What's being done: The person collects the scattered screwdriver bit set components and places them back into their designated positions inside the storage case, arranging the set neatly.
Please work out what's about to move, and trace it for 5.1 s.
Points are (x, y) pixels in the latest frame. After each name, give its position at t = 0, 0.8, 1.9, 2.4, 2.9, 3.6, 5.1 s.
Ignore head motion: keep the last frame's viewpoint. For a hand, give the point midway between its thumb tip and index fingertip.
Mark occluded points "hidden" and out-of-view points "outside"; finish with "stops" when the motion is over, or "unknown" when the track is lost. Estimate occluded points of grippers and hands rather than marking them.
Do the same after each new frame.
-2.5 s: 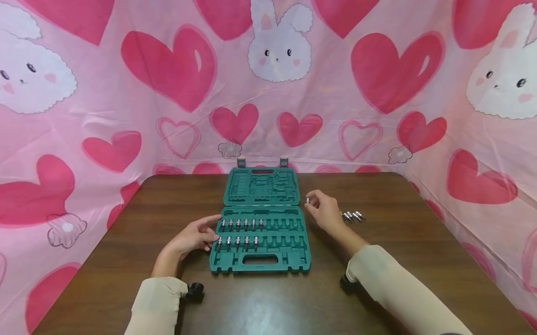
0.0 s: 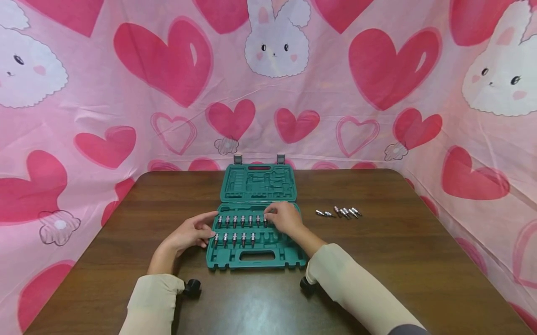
right hand: (263, 217) (265, 217) (268, 213) (282, 207) (306, 207) (333, 201) (356, 209)

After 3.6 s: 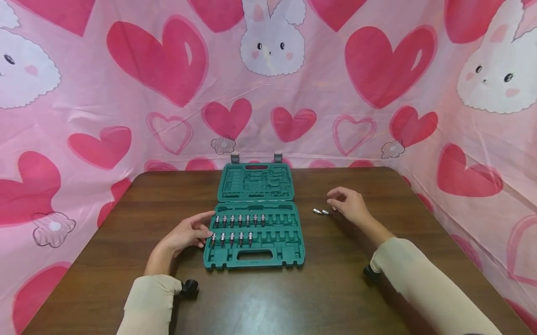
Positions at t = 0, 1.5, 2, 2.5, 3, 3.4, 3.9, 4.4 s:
chrome screwdriver bit socket: (353, 209) (353, 209) (353, 208) (354, 207) (345, 199) (335, 195) (319, 193) (302, 196)
right hand: (330, 199) (353, 207) (353, 211) (354, 210) (346, 201) (335, 196) (319, 195) (302, 198)

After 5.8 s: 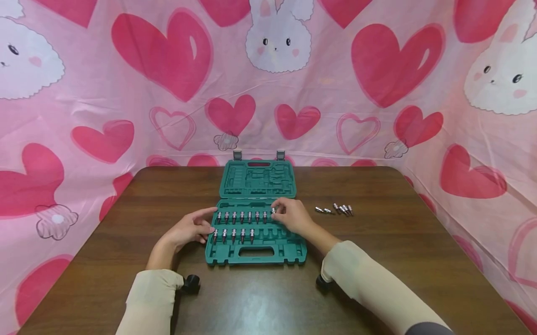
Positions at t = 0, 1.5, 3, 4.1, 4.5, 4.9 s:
right hand: (271, 214) (271, 212) (277, 211) (299, 204) (308, 203) (318, 198)

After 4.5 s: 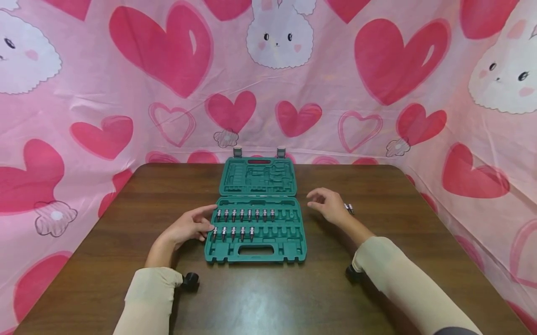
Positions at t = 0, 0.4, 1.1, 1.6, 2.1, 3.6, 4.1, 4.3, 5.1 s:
chrome screwdriver bit socket: (351, 207) hidden hidden hidden hidden (351, 207) (350, 205) (349, 203) (331, 197)
right hand: (309, 201) (319, 196) (330, 197) (339, 200) (344, 204) (352, 209) (352, 208) (350, 204) (331, 199)

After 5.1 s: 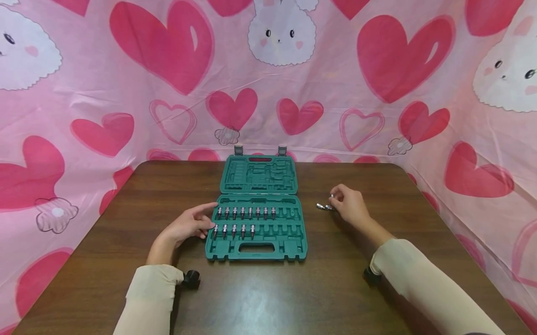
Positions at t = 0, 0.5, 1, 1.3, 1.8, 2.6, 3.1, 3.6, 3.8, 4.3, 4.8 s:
chrome screwdriver bit socket: (332, 195) (320, 198) (308, 202) (300, 205) (286, 208) (266, 216) (263, 220) (261, 225) (261, 228) stops
right hand: (332, 198) (320, 200) (306, 205) (299, 207) (284, 210) (263, 217) (259, 222) stops

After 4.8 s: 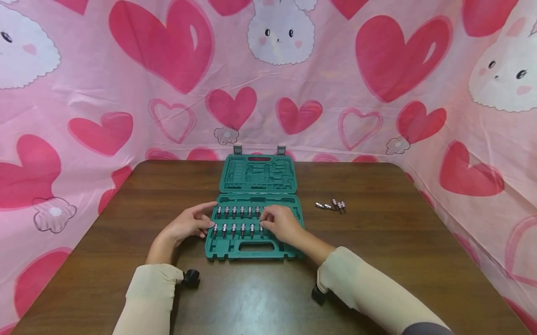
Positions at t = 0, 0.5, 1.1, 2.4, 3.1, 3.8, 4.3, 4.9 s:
right hand: (260, 225) (274, 215) (287, 211) (322, 204) (336, 204) (342, 203) (344, 206) (346, 207)

